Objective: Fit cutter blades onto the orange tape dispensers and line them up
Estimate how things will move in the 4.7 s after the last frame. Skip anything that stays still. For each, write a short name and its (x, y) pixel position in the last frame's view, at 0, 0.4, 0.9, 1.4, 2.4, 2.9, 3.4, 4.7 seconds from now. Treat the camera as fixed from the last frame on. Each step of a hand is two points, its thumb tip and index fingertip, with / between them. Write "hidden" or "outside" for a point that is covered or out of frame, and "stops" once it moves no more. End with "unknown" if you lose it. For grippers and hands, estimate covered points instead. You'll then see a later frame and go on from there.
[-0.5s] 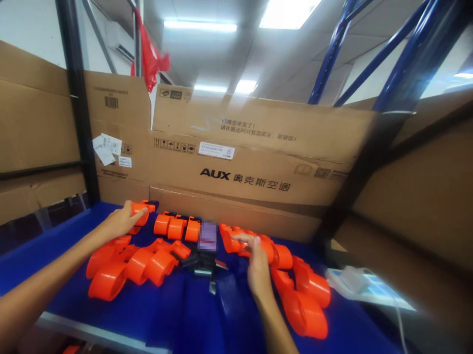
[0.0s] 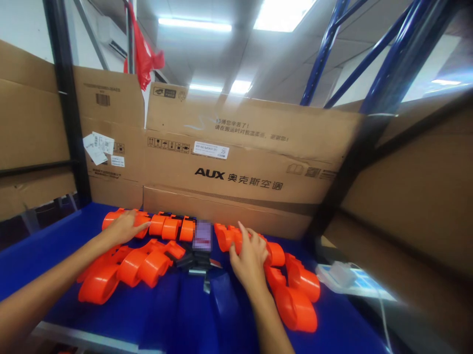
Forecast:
orange tape dispenser: (223, 237) (223, 237) (227, 227) (204, 229) (199, 249) (203, 253) (204, 264) (206, 264)
metal cutter blade: hidden hidden hidden hidden hidden (231, 240) (230, 230) (220, 228)
left hand: (148, 222)/(140, 217) (149, 217)/(142, 207) (214, 235)/(210, 219) (207, 228)/(204, 213) (201, 227)/(199, 229) (205, 231)/(203, 224) (206, 231)/(206, 234) (206, 231)/(205, 234)
right hand: (235, 241)/(238, 223) (229, 253)/(231, 226) (225, 241)/(233, 220) (225, 245)/(221, 239) (213, 263)/(213, 259) (235, 232)/(236, 231) (234, 233)/(239, 230) (230, 237)/(228, 230)

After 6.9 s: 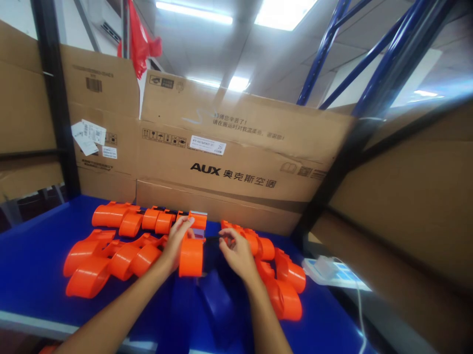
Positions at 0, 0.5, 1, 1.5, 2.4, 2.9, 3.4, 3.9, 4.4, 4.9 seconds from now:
orange tape dispenser: (192, 250) (205, 265) (207, 267) (208, 268) (209, 267) (199, 263) stops
metal cutter blade: (198, 213) (211, 225) (212, 223) (213, 226) (211, 223) (204, 220) stops
black plastic blade holder: (214, 240) (219, 227) (214, 227) (214, 230) (211, 227) (204, 225) stops
left hand: (193, 219)/(191, 226) (208, 231)/(207, 230) (209, 235)/(208, 228) (210, 236)/(209, 230) (213, 239)/(208, 228) (204, 230)/(202, 229) (205, 230)/(201, 232) (205, 229)/(203, 229) (206, 231)/(203, 229) (208, 232)/(204, 230)
right hand: (221, 240)/(219, 235) (228, 231)/(228, 224) (222, 232)/(222, 226) (223, 230)/(222, 229) (216, 234)/(219, 228) (226, 243)/(224, 242) (224, 251)/(222, 250) (222, 236)/(223, 239) (226, 232)/(231, 229) (224, 232)/(228, 224)

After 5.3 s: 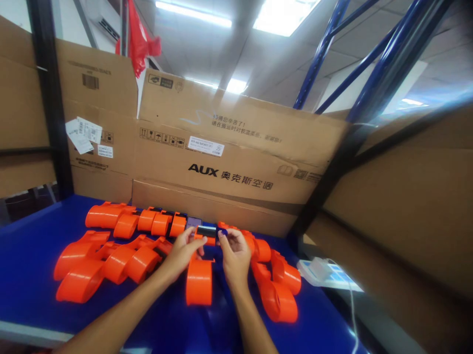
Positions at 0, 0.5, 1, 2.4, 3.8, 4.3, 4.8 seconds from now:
orange tape dispenser: (200, 273) (198, 268) (198, 268) (201, 283) (211, 276) (192, 257) (190, 263)
small blue plastic side piece: (221, 235) (214, 232) (214, 232) (209, 238) (203, 233) (183, 219) (186, 222)
left hand: (208, 237)/(204, 235) (203, 231)/(200, 229) (203, 231)/(200, 231) (216, 244)/(216, 236) (204, 232)/(209, 232) (186, 216)/(195, 221) (188, 218)/(193, 219)
right hand: (221, 233)/(225, 231) (214, 240)/(213, 229) (215, 240)/(214, 239) (218, 235)/(218, 236) (226, 234)/(226, 238) (231, 233)/(229, 235) (224, 283)/(235, 281)

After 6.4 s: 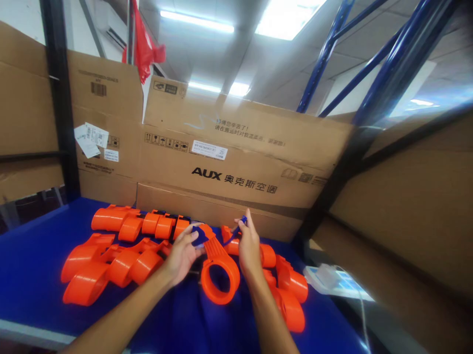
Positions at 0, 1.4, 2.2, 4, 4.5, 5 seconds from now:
orange tape dispenser: (218, 269) (219, 263) (212, 238) (223, 243) (210, 233) (223, 235)
metal cutter blade: hidden hidden hidden (231, 211) (208, 206) hidden
black plastic blade holder: hidden hidden hidden (231, 216) (209, 208) hidden
blue plastic side cover: (239, 228) (219, 241) (219, 247) (233, 239) (215, 226) hidden
left hand: (199, 232)/(203, 225) (202, 237)/(199, 223) (207, 239)/(200, 220) (216, 256)/(211, 225) (209, 242)/(198, 219) (200, 229)/(205, 225)
right hand: (240, 220)/(245, 207) (217, 245)/(214, 228) (212, 251)/(218, 228) unknown

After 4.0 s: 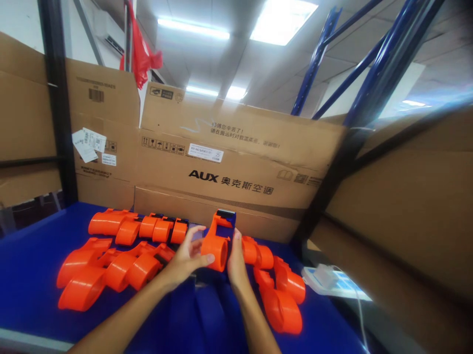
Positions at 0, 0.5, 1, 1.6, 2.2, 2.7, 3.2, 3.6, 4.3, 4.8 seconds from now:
orange tape dispenser: (217, 244) (203, 234) (218, 236) (213, 242) stops
orange tape dispenser: hidden hidden hidden (231, 238) (228, 240) (229, 243) (228, 229) (197, 238) (188, 248) (192, 271)
metal cutter blade: (226, 212) (204, 208) hidden hidden hidden hidden hidden hidden hidden hidden
black plastic blade holder: (226, 217) (205, 211) hidden hidden hidden hidden hidden hidden hidden hidden
blue plastic side cover: (228, 241) (211, 228) hidden hidden hidden hidden hidden hidden hidden hidden
left hand: (212, 258)/(207, 227) (205, 244)/(195, 221) (196, 232)/(201, 227) (186, 227)/(189, 225) (187, 228)/(189, 226) (187, 228)/(189, 226) (193, 230)/(196, 226) (192, 229)/(197, 224) (188, 227)/(187, 228) (195, 233)/(196, 229)

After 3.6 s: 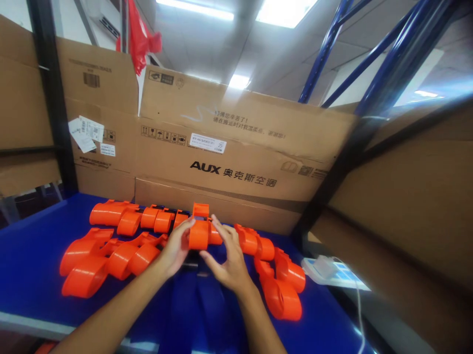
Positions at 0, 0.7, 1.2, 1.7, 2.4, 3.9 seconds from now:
orange tape dispenser: (199, 229) (190, 239) (194, 261) (193, 259) (200, 265) (202, 261)
metal cutter blade: hidden hidden (224, 230) (224, 225) (225, 226) (215, 222)
left hand: (194, 220)/(199, 216) (190, 218)/(189, 219) (197, 224)/(198, 221) (197, 223)/(197, 223) (202, 227)/(202, 223) (201, 225)/(202, 220)
right hand: (206, 248)/(213, 221) (204, 262)/(200, 259) (228, 233)/(231, 234) (230, 229)/(232, 230) (232, 227)/(232, 226) (227, 230)/(224, 223)

